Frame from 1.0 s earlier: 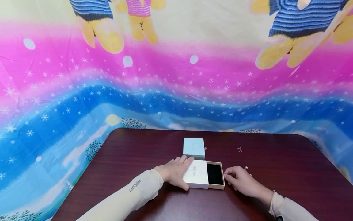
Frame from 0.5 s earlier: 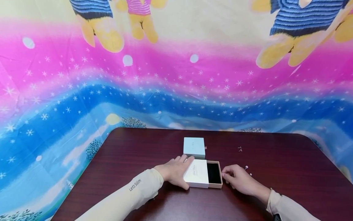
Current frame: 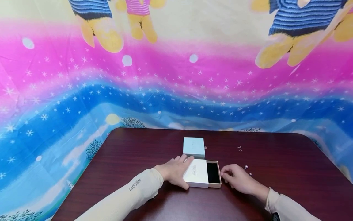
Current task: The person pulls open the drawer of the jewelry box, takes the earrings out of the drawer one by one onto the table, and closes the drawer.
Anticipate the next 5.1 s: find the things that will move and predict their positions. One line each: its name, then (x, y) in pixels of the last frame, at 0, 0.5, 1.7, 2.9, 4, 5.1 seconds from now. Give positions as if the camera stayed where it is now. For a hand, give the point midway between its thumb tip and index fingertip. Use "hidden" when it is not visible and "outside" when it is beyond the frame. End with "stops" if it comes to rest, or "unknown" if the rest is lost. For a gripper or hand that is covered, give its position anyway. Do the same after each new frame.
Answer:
right hand: (223, 177) (221, 177) (218, 177) (213, 177) (209, 177) (209, 177)

